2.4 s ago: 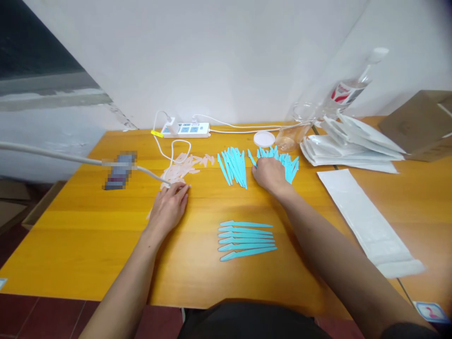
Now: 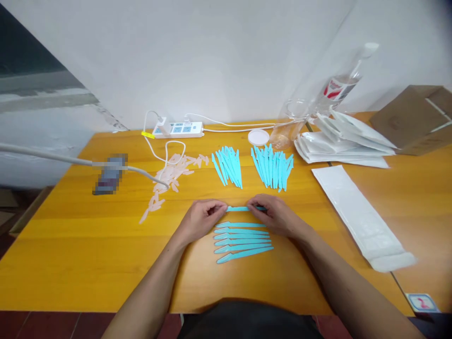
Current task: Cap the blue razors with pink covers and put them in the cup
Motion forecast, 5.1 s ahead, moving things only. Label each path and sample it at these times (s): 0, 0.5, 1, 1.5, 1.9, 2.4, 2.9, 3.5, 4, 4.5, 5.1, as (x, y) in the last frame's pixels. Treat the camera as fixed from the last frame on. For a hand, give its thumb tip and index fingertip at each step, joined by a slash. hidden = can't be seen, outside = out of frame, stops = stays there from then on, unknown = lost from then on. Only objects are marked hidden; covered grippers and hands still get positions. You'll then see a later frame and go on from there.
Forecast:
blue razor: (242, 209) (243, 221) stops
blue razor: hidden hidden (254, 158) (251, 158) (248, 174) (243, 199) (239, 208) (247, 217) (243, 219) stops
blue razor: hidden hidden hidden hidden hidden hidden hidden hidden (252, 162) (245, 173) (241, 200)
pink razor cover: (226, 208) (224, 216) (221, 223) stops
pink razor cover: hidden hidden hidden hidden (182, 192) (221, 199) (226, 208) (225, 214) (224, 218) stops
pink razor cover: hidden hidden hidden hidden hidden hidden hidden hidden hidden (186, 185) (218, 202)
left hand: (227, 208)/(228, 213) (227, 219)/(234, 219) (173, 195)/(173, 192) (173, 193)/(176, 188) (181, 194)/(181, 195) (222, 201)/(221, 199) (227, 208)/(228, 208) (231, 221)/(241, 213) (175, 191)/(179, 184) (184, 188)/(186, 188) (216, 203)/(220, 203)
right hand: (250, 207)/(250, 213) (258, 186)/(259, 187) (254, 168)/(258, 169) (256, 169)/(258, 169) (255, 177)/(255, 183) (254, 197)/(253, 203) (246, 207)/(246, 212) (259, 183)/(261, 182) (258, 170)/(260, 172) (251, 176)/(252, 182) (251, 199)/(256, 207)

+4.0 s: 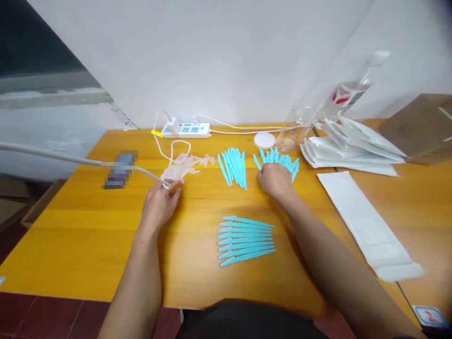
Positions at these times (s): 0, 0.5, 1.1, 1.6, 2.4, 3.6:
blue razor: (258, 164) (251, 175) (246, 201) (241, 208) (242, 211) (241, 214)
pink razor cover: hidden (192, 183) (224, 201) (229, 207) (223, 212) (222, 214)
left hand: (181, 188)/(186, 182) (190, 187)/(191, 187) (221, 202)/(224, 202) (229, 205)/(234, 203) (226, 228)/(232, 208) (224, 231)/(233, 206)
right hand: (264, 172)/(265, 174) (257, 177)/(257, 183) (256, 200)/(260, 208) (250, 208)/(251, 214) (251, 221)/(247, 216) (250, 226)/(242, 210)

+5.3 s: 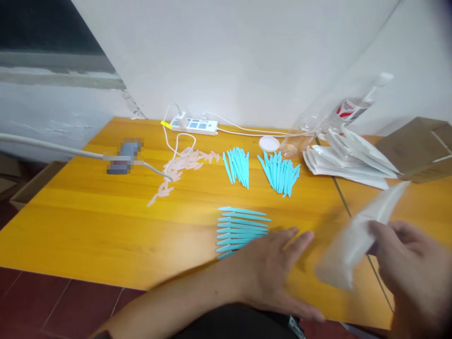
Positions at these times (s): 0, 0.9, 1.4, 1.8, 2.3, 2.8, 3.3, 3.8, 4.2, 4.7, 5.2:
white padded envelope: hidden (315, 216) (313, 216) (309, 214) (301, 210) stops
blue razor: (242, 225) (242, 225) (242, 225) (242, 225) (242, 225) (242, 225) (242, 225) (242, 225) (242, 225) (230, 217) hidden
blue razor: (243, 220) (243, 220) (243, 220) (243, 220) (243, 220) (243, 220) (243, 222) (240, 208) hidden hidden hidden
blue razor: (246, 216) (246, 216) (246, 216) (246, 216) (242, 214) (231, 206) hidden hidden hidden hidden hidden
pink razor cover: (223, 219) (223, 219) (223, 219) (223, 219) (223, 219) (223, 219) (227, 218) (221, 207) hidden hidden hidden
pink razor cover: (227, 214) (227, 214) (227, 214) (227, 214) (232, 212) (213, 206) hidden hidden hidden hidden hidden
left hand: (317, 303)/(309, 232) (293, 219)/(289, 213) (223, 208)/(225, 208) (232, 206)/(233, 208) (228, 213)/(229, 212) (216, 206)/(213, 207) (225, 218)/(227, 217) (223, 208)/(223, 209) (231, 220)/(233, 214) (210, 221)/(208, 222) (252, 214)/(251, 215)

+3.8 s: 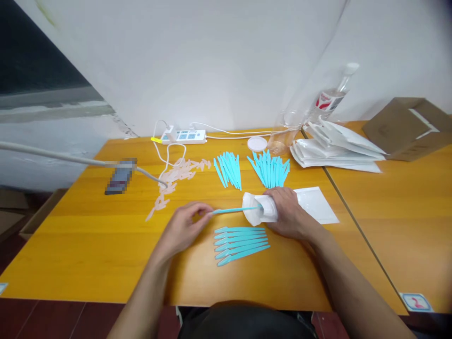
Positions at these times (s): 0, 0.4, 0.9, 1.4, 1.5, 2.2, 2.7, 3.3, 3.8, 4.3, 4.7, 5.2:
blue razor: (240, 230) (240, 230) (226, 222) hidden hidden hidden hidden hidden hidden hidden hidden hidden
blue razor: (241, 234) (241, 234) (241, 234) (241, 234) (241, 234) (237, 212) hidden hidden hidden hidden hidden hidden
blue razor: (241, 239) (241, 239) (241, 239) (241, 239) (241, 239) (241, 239) (242, 238) (215, 218) hidden hidden hidden hidden
blue razor: (242, 244) (242, 244) (242, 244) (242, 244) (242, 244) (242, 244) (242, 244) (242, 244) (242, 244) (223, 218) hidden hidden
left hand: (216, 214)/(216, 214) (226, 224)/(228, 218) (206, 228)/(204, 229) (245, 215)/(244, 216) (232, 224)/(233, 224) (223, 219)/(222, 220) (220, 241)/(222, 243) (197, 229)/(197, 230) (224, 246)/(227, 240) (201, 229)/(202, 227) (234, 244)/(238, 233) (222, 256)/(226, 256)
right hand: (264, 217)/(263, 201) (265, 218)/(263, 201) (266, 217)/(264, 201) (261, 221)/(258, 205) (263, 221)/(258, 205) (261, 222)/(256, 205) (262, 222)/(256, 204) (262, 221)/(255, 204) (258, 223)/(253, 206) stops

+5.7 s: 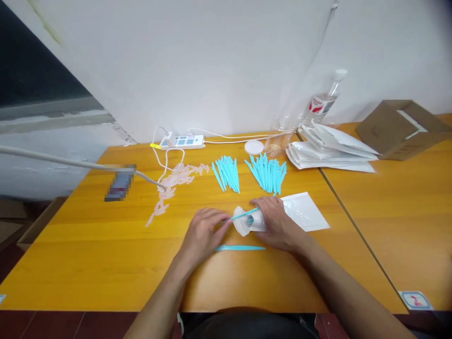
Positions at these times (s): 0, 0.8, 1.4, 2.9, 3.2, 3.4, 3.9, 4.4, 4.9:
white padded envelope: (281, 215) (281, 214) (272, 218) (348, 133) (341, 129) stops
blue razor: hidden hidden hidden hidden hidden (212, 175) (212, 173) (214, 203) (234, 220)
pink razor cover: hidden hidden hidden hidden hidden hidden hidden (161, 211) (207, 209)
left hand: (224, 223)/(226, 222) (213, 255)/(216, 254) (248, 226)/(238, 203) (254, 270)/(261, 234) (240, 254)/(245, 225) (221, 230)/(225, 218) (189, 214)/(191, 212) (159, 219)/(162, 215) (205, 211)/(208, 212)
right hand: (257, 227)/(250, 207) (255, 228)/(249, 206) (251, 228)/(249, 197) (351, 139)/(350, 131) (342, 152)/(366, 122) (277, 185)/(276, 177) (215, 183)/(220, 185) (227, 205)/(230, 212) (247, 220)/(252, 227)

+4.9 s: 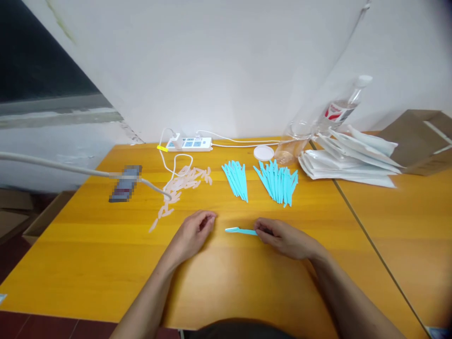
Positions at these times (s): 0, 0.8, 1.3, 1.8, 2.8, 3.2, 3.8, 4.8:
blue razor: hidden hidden hidden (246, 185) (247, 208) (246, 209) (246, 211) (255, 237)
pink razor cover: (214, 217) (235, 227) (230, 236) stops
pink razor cover: hidden hidden hidden (166, 210) (224, 207) (226, 209) (223, 209) hidden
left hand: (213, 219)/(215, 219) (230, 229)/(230, 231) (197, 222)/(198, 216) (171, 217)/(172, 215) (221, 209)/(220, 207) (223, 207)/(222, 211) (222, 207)/(219, 214) (241, 251)/(251, 231)
right hand: (256, 232)/(262, 240) (256, 229)/(259, 238) (242, 184)/(247, 184) (246, 181)/(246, 189) (257, 209)/(259, 218) (257, 210)/(259, 220) (257, 211)/(258, 219) (246, 181)/(249, 185)

